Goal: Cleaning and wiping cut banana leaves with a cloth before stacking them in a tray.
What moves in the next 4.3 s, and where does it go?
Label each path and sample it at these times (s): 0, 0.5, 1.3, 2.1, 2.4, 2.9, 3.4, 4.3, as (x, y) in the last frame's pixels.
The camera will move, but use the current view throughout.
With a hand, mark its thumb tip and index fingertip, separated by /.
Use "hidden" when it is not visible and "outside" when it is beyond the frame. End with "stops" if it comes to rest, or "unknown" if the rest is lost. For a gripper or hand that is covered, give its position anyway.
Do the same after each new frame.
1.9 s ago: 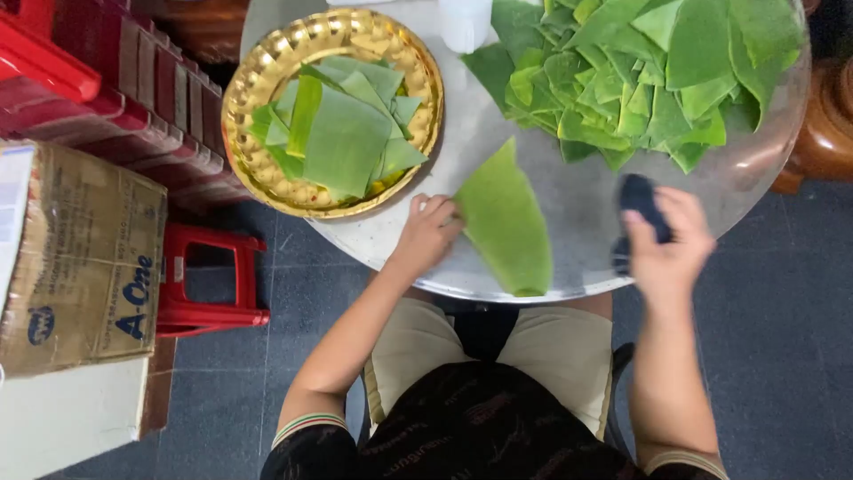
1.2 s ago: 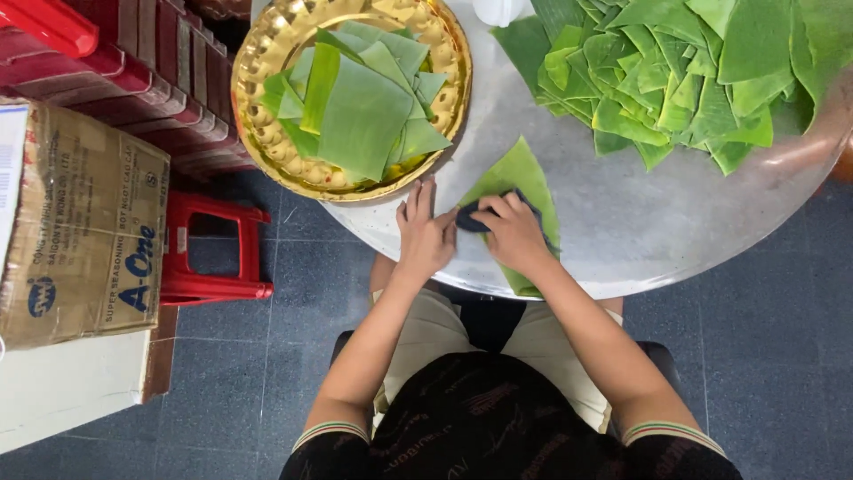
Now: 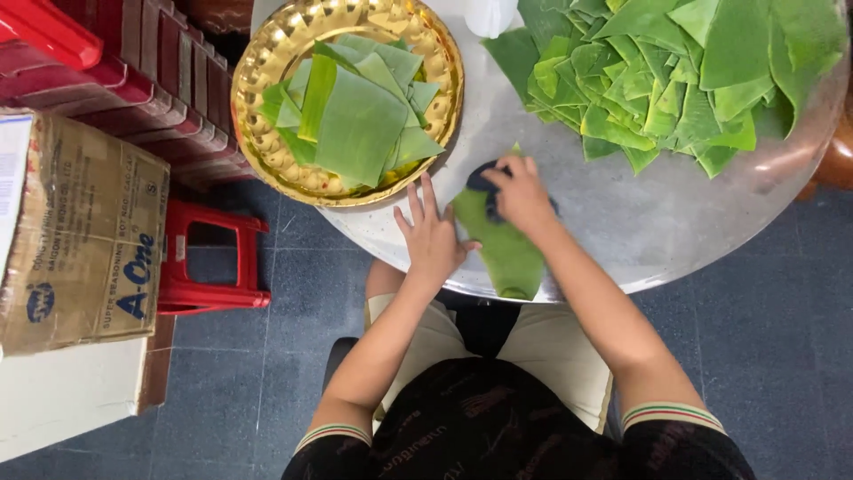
dark blue cloth: (490, 184) (494, 182) (526, 154) (523, 185) (498, 226) (501, 241) (534, 331) (556, 333)
pointed light green banana leaf piece: (507, 233) (505, 231) (505, 225) (501, 226) (503, 215) (503, 213) (505, 223) (304, 120)
left hand: (478, 250)/(449, 210) (479, 248)/(451, 206) (477, 248)/(450, 208) (478, 248)/(450, 207) (480, 248)/(451, 205) (480, 246)/(453, 205) (478, 230)/(451, 193) (528, 153)/(528, 150)
right hand: (498, 192)/(486, 174) (476, 209)/(484, 194) (530, 172)/(527, 154) (527, 211)/(518, 183) (511, 251)/(496, 222) (516, 269)/(499, 241) (547, 339)/(523, 330) (561, 340)/(549, 324)

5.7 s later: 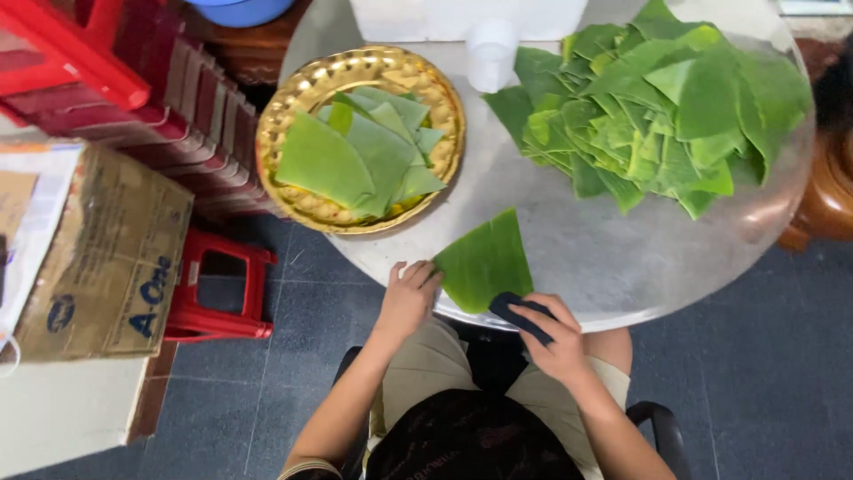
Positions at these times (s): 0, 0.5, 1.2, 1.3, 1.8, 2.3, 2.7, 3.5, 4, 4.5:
dark blue cloth: (520, 313) (438, 259) (451, 277) (464, 282) (558, 255) (568, 254) (519, 237) (455, 245) (456, 258) (455, 264)
fan-shaped banana leaf piece: (486, 263) (492, 257) (488, 256) (487, 255) (486, 260) (507, 257) (484, 263) (492, 253) stops
left hand: (435, 285)/(442, 278) (431, 287)/(434, 279) (443, 294)/(434, 278) (442, 291)/(435, 276) (511, 320)/(506, 293) (479, 235)/(484, 237) (450, 268)/(435, 239) (440, 267)/(436, 250) (428, 266)/(437, 257) (443, 288)/(437, 243)
right hand: (519, 316)/(510, 304) (447, 279)/(434, 257) (461, 292)/(446, 277) (476, 304)/(459, 282) (559, 259)/(553, 244) (570, 254)/(569, 242) (517, 252)/(515, 231) (463, 271)/(452, 241) (468, 281)/(451, 257) (449, 278)/(452, 253)

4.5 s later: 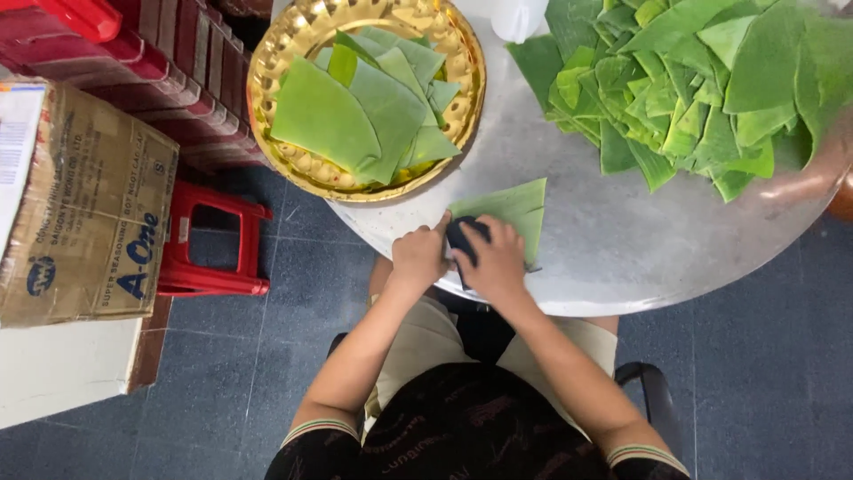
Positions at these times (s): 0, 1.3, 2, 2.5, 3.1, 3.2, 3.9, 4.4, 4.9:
dark blue cloth: (464, 239) (463, 223) (465, 214) (462, 245) (558, 317) (578, 328) (584, 320) (584, 317) (579, 311)
fan-shaped banana leaf piece: (507, 227) (507, 227) (507, 229) (502, 231) (502, 239) (502, 241) (491, 218) (341, 43) (335, 42)
left hand: (451, 265)/(446, 216) (456, 266)/(444, 231) (455, 268)/(445, 219) (455, 268)/(447, 218) (468, 227)/(456, 208) (468, 226)/(456, 217) (456, 192)/(456, 181) (312, 60)/(294, 79) (527, 91)/(533, 84)
right hand: (457, 254)/(461, 228) (469, 241)/(459, 212) (471, 236)/(459, 210) (461, 270)/(458, 240) (559, 329)/(542, 317) (571, 326)/(566, 314) (577, 321)/(577, 310) (576, 319)/(575, 305) (571, 316)/(570, 300)

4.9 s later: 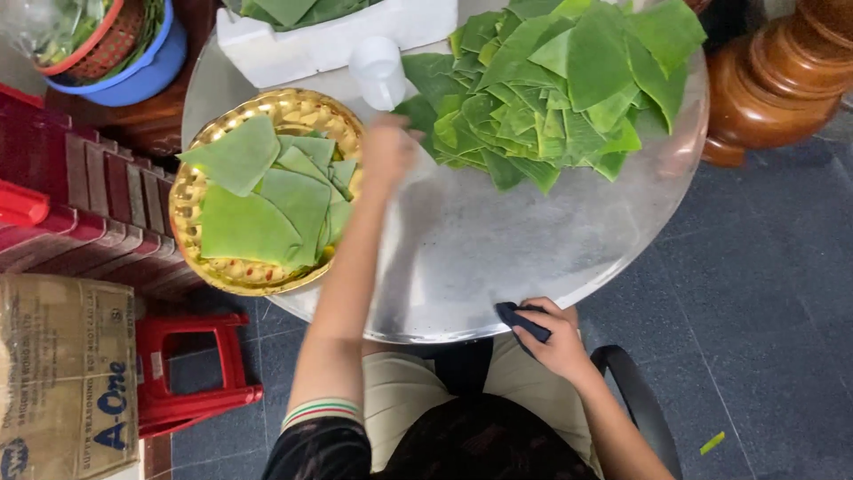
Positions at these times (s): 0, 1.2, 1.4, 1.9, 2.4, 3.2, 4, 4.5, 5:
dark blue cloth: (522, 320) (522, 316) (521, 315) (490, 296) (377, 297) (386, 305) (412, 271) (451, 196) (449, 196)
rectangular banana leaf piece: hidden (488, 188) (422, 241) (420, 285) (427, 278) (418, 277) (430, 264) (429, 270) (428, 271)
left hand: (412, 143)/(416, 135) (464, 196)/(468, 188) (389, 189)/(394, 184) (406, 228)/(409, 215) (369, 314)/(366, 309) (363, 321)/(365, 314) (409, 310)/(373, 278) (418, 331)/(374, 283) (416, 330)/(374, 281)
right hand: (517, 327)/(511, 313) (516, 325)/(514, 311) (516, 322)/(514, 308) (485, 298)/(483, 285) (389, 311)/(372, 299) (403, 316)/(387, 313) (415, 283)/(403, 270) (458, 212)/(445, 195) (456, 216)/(444, 199)

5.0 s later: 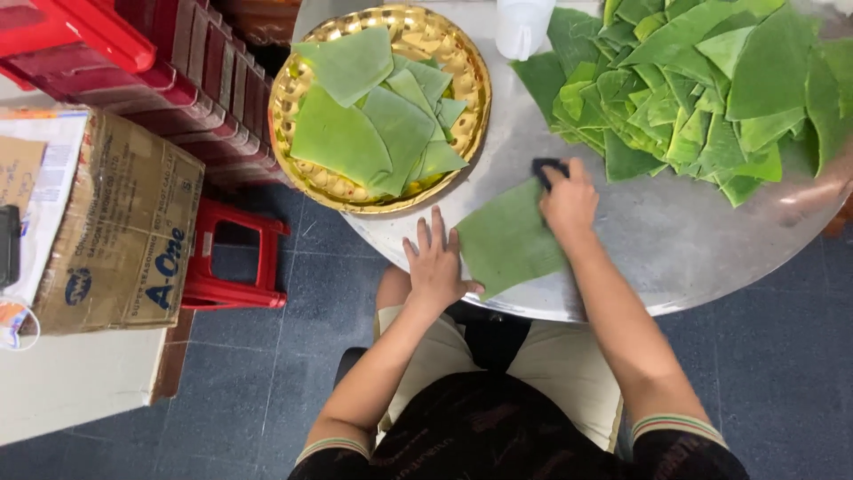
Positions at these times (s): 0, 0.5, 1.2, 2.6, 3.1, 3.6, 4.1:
dark blue cloth: (549, 171) (550, 221) (529, 189) (641, 270) (642, 294) (460, 227) (488, 231)
rectangular banana leaf piece: (513, 239) (504, 236) (505, 244) (512, 237) (549, 233) (541, 228) (533, 230)
left hand: (483, 292)/(453, 232) (483, 296)/(453, 232) (484, 299)/(455, 234) (470, 308)/(473, 304) (467, 220)/(474, 220) (451, 244)/(455, 243) (457, 242)/(457, 234)
right hand: (550, 193)/(542, 172) (552, 247)/(547, 218) (533, 215)/(531, 189) (676, 259)/(642, 242) (644, 286)/(662, 264) (472, 243)/(459, 222) (502, 235)/(493, 227)

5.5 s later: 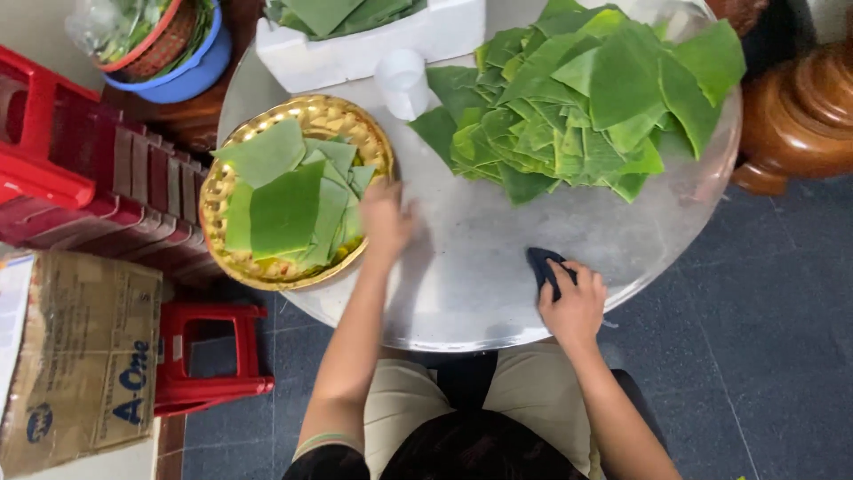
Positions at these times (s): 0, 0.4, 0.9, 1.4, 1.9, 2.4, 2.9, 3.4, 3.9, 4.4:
dark blue cloth: (546, 268) (549, 271) (552, 270) (562, 273) (366, 308) (441, 287) (378, 300) (419, 306) (478, 346) (556, 374)
dark green banana leaf piece: hidden hidden hidden (459, 249) (442, 290) (424, 291) (442, 287) (431, 289) (441, 292) (428, 253)
left hand: (415, 201)/(403, 185) (483, 173)/(486, 168) (477, 155)/(479, 157) (413, 302)/(412, 304) (369, 335)/(365, 329) (372, 327)/(369, 315) (367, 327)/(369, 314) (370, 323)/(369, 317) (386, 311)/(372, 311) (390, 281)/(400, 272)
right hand: (551, 279)/(549, 264) (554, 280)/(551, 264) (555, 279)/(554, 264) (562, 271)/(566, 270) (366, 322)/(366, 304) (444, 292)/(435, 279) (385, 305)/(373, 299) (428, 319)/(411, 308) (486, 346)/(467, 346) (550, 354)/(545, 344)

